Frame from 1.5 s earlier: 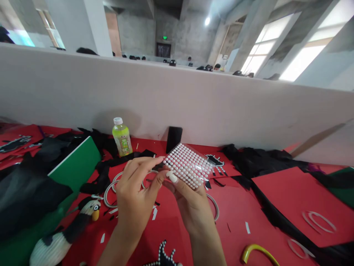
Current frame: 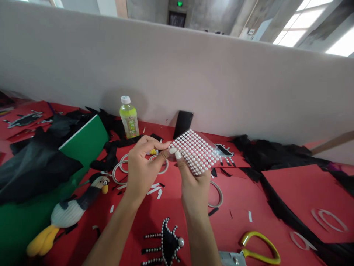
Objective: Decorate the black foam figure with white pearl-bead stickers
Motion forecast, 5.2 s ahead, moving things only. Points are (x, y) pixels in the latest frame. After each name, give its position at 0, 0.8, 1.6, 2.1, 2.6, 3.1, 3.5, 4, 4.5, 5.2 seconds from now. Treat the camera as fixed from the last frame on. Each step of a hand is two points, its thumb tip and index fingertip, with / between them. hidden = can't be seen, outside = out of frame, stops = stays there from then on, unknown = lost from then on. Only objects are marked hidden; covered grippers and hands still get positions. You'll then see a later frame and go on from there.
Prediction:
clear sheet of white pearl-bead stickers: (195, 152) (194, 149) (200, 148) (196, 148) (191, 151) (190, 151) (188, 149) (181, 168) stops
left hand: (171, 147)/(170, 147) (169, 146)/(171, 150) (174, 150)/(177, 151) (171, 150)/(175, 149) (169, 149)/(174, 147) (129, 132)/(131, 131) (134, 130)/(134, 128) (168, 157)/(168, 154) (188, 162)/(181, 163) (179, 165)/(179, 166)
right hand: (178, 154)/(174, 148) (180, 152)/(175, 148) (187, 153)/(180, 151) (185, 154)/(178, 150) (183, 159)/(176, 151) (175, 157)/(170, 156) (182, 157)/(179, 158) (184, 159)/(181, 149) (198, 173)/(193, 165) (196, 168)/(187, 172)

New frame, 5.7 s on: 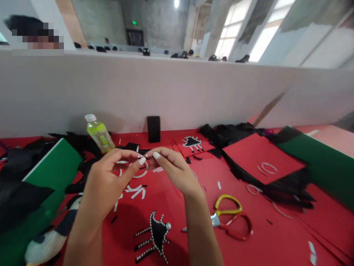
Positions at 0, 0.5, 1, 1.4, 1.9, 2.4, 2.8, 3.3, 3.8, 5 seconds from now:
left hand: (143, 160)/(139, 158) (149, 160)/(143, 158) (113, 250)/(110, 245) (132, 254)/(130, 254) (132, 249)/(131, 254) (129, 250)/(127, 253) (131, 249)/(128, 253) (129, 259)/(135, 260) outside outside/(124, 265)
right hand: (155, 154)/(147, 159) (150, 153)/(152, 162) (118, 192)/(126, 203) (158, 238)/(151, 241) (161, 241)/(152, 243) (158, 248)/(149, 247) (158, 248)/(149, 247) (157, 257)/(147, 251) outside outside

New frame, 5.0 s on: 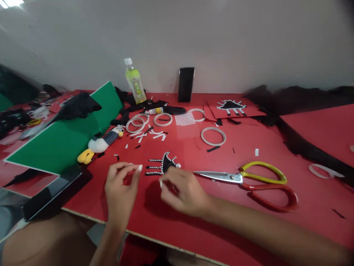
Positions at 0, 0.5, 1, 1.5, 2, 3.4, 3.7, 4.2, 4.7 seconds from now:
left hand: (141, 166)/(140, 166) (142, 164)/(148, 168) (155, 176)/(161, 174) (152, 176)/(152, 166) (157, 178)/(164, 175) (158, 177)/(163, 170) (160, 177)/(165, 175) (148, 169)/(151, 168) (149, 166)/(150, 165)
right hand: (166, 188)/(163, 194) (169, 171)/(163, 157) (169, 175)/(165, 154) (170, 176)/(165, 153) (166, 176)/(164, 151) (167, 174)/(165, 155) stops

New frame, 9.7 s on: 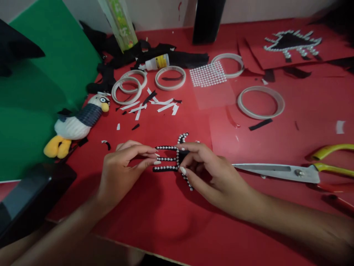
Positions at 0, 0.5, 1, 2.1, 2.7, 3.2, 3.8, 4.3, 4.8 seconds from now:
black foam figure with pearl trim: (183, 157) (182, 157) (183, 157) (169, 161) (171, 170) (175, 165) stops
left hand: (156, 158)/(156, 153) (157, 158)/(154, 156) (145, 162)/(155, 160) (171, 205)/(159, 192) (166, 204)/(174, 202) (155, 163)/(166, 160) (166, 161)/(174, 160) (169, 160)/(169, 160) (171, 161)/(174, 158)
right hand: (187, 170)/(176, 150) (187, 171)/(176, 150) (187, 170)/(176, 150) (208, 168)/(189, 163) (212, 219)/(178, 238) (242, 157)/(211, 164) (239, 155)/(211, 163) (238, 152)/(214, 163) (242, 151)/(217, 164)

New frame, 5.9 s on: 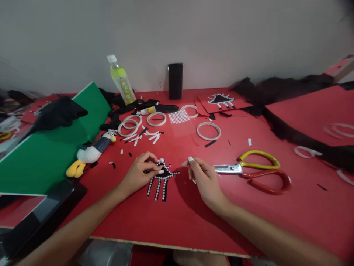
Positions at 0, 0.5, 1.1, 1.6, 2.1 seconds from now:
black foam figure with pearl trim: (164, 173) (164, 173) (164, 173) (158, 173) (150, 191)
left hand: (161, 168)/(160, 172) (158, 175)/(164, 171) (154, 181)/(160, 163) (152, 181)/(157, 164) (149, 205)/(138, 177)
right hand: (189, 157)/(183, 167) (200, 153)/(190, 161) (202, 146)/(203, 151) (190, 160)/(191, 155) (161, 223)/(176, 190)

